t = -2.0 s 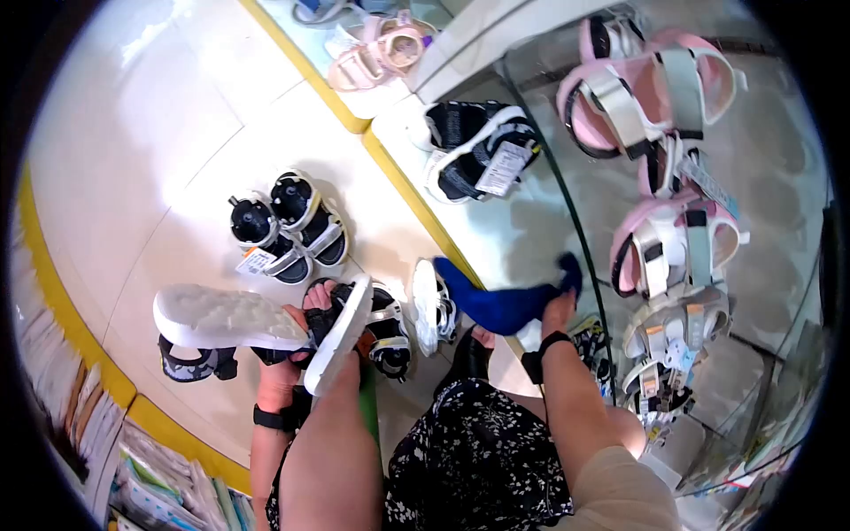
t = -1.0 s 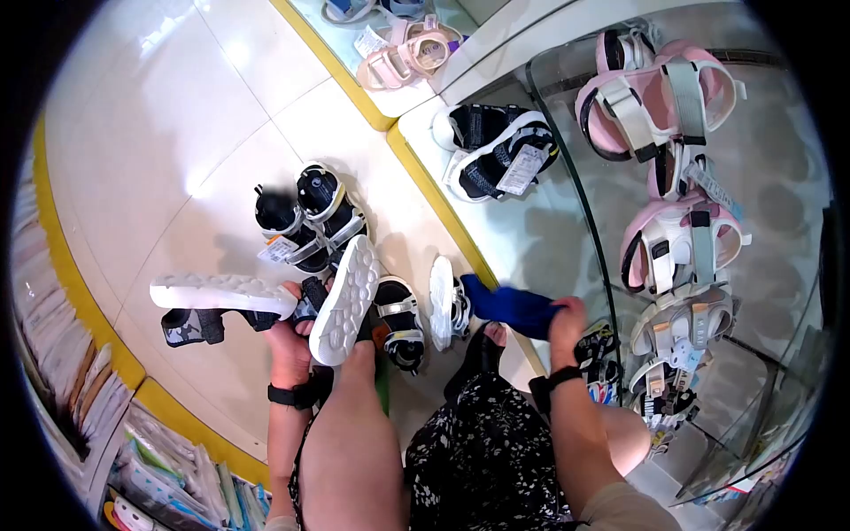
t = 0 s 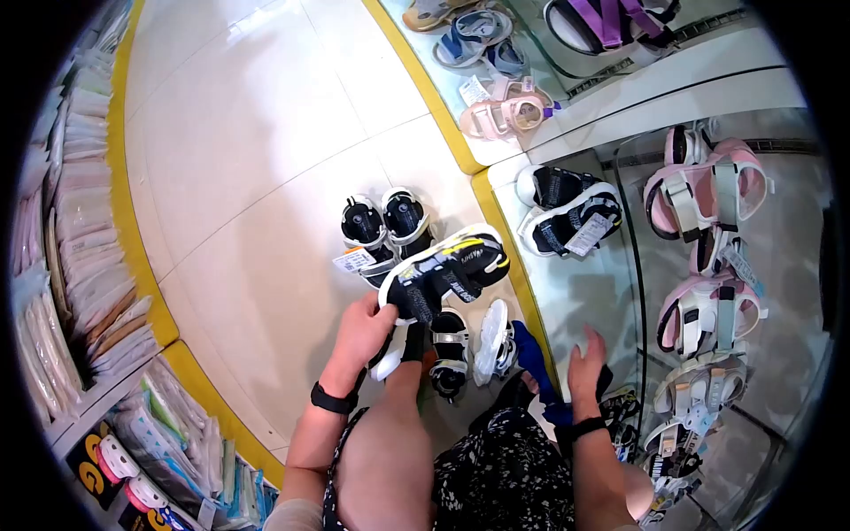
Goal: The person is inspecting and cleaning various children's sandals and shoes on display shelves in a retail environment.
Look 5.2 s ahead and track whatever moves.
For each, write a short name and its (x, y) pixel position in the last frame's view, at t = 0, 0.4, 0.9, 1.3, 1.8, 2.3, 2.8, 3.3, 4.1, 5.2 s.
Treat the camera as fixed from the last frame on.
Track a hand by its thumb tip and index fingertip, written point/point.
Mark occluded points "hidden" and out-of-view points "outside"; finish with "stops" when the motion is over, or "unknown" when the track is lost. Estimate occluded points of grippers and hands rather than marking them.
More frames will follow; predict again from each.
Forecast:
black sandal with white sole and yellow accent: (445, 272) (475, 299) (436, 276) (411, 262) (455, 314) (486, 308) (590, 280) (603, 265) (602, 248) (602, 248)
black sandal with white sole and yellow accent: (389, 353) (395, 366) (387, 351) (379, 344) (399, 307) (411, 305) (415, 313) (429, 295) (447, 352) (587, 283)
left hand: (389, 308)/(393, 306) (410, 328)/(407, 320) (378, 308)/(384, 301) (360, 300)/(368, 298) (408, 338)/(401, 333) (434, 343)/(420, 337) (427, 336)/(418, 334) (417, 353)/(424, 353) (424, 371)/(427, 373) (436, 346)/(440, 341)
right hand: (577, 348)/(588, 325) (478, 333)/(492, 305) (507, 331)/(511, 311) (438, 387)/(443, 398) (471, 345)/(481, 315) (486, 342)/(490, 329) (600, 308)/(612, 295) (606, 304)/(619, 291) (456, 379)/(444, 325) (567, 307)/(591, 300)

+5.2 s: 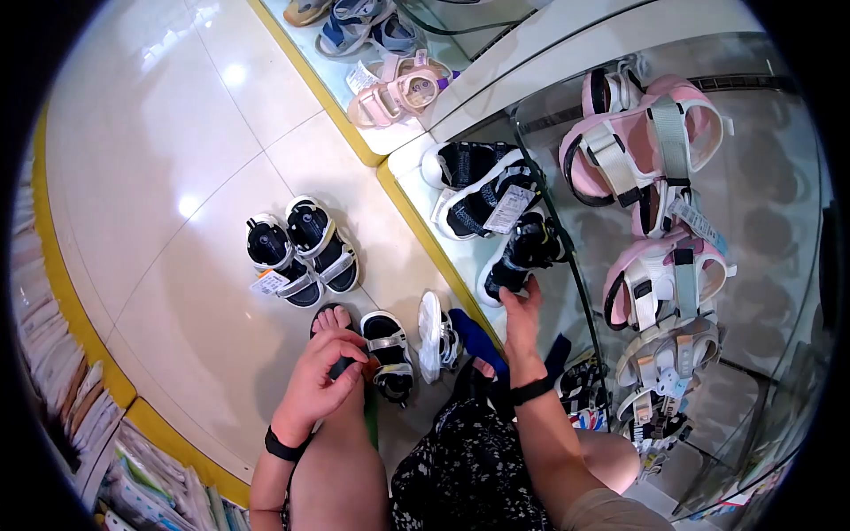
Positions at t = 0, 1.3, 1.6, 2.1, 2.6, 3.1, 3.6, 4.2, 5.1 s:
black sandal with white sole and yellow accent: (519, 259) (529, 254) (538, 263) (537, 253) (535, 255) stops
right hand: (502, 290)/(528, 275) (526, 264)/(536, 254) (537, 269)/(542, 259) (538, 264)/(542, 251) (538, 260)/(562, 249) (532, 264)/(547, 251) (526, 293)/(551, 272) (501, 212)/(511, 211) (509, 214)/(524, 203)

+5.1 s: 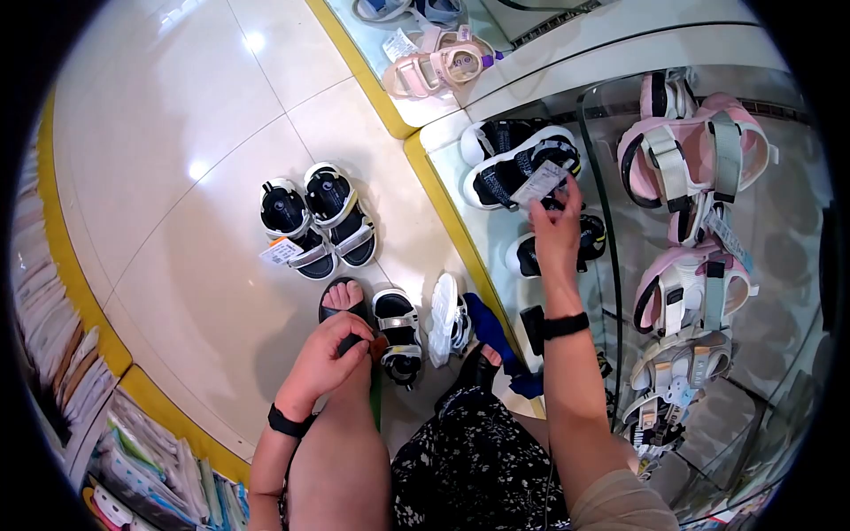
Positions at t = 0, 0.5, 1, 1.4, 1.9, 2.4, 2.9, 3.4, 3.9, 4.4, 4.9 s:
black sandal with white sole and yellow accent: (560, 246) (560, 245) (551, 235) stops
black sandal with white straps and orange tag: (397, 336) (397, 336) (397, 336) (397, 336) (397, 336) (397, 336) (398, 340) (401, 338) (399, 337) (348, 303) (404, 298)
black sandal with white straps: (449, 319) (449, 319) (449, 319) (449, 319) (449, 319) (449, 319) (431, 318) (538, 310) (485, 318) (453, 319) (427, 324)
right hand: (543, 202)/(558, 193) (564, 260)/(576, 253) (555, 246)/(565, 241) (556, 241)/(571, 229) (563, 244)/(573, 229) (471, 320)/(480, 314) (458, 327)/(460, 326) (549, 331)/(559, 322) (503, 333)/(509, 321) (460, 351)/(456, 342) (458, 340)/(470, 325)

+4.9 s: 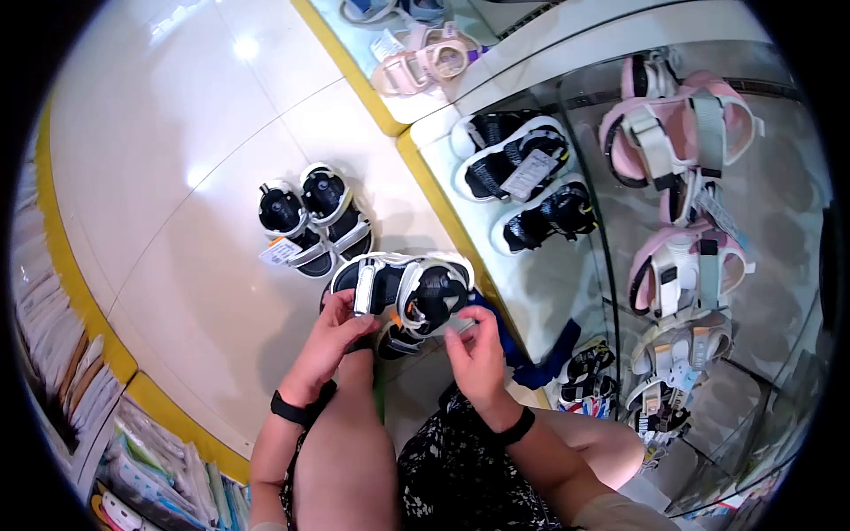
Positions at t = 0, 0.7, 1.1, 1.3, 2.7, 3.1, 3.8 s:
black sandal with white straps and orange tag: (401, 291) (533, 287) (567, 269) (567, 264) (561, 258) stops
black sandal with white straps: (398, 342) (398, 342) (398, 342) (398, 342) (568, 296) (566, 298) (573, 290)
left hand: (367, 316)/(365, 294) (411, 353)/(421, 315) (395, 334)/(403, 309) (390, 330)/(396, 306) (376, 320)/(382, 301) stops
right hand: (456, 330)/(467, 314) (544, 304)/(542, 303) (583, 279)/(584, 276) (584, 276)/(586, 275) (569, 317)/(584, 305) (565, 325)/(584, 308) (566, 315)/(584, 300)

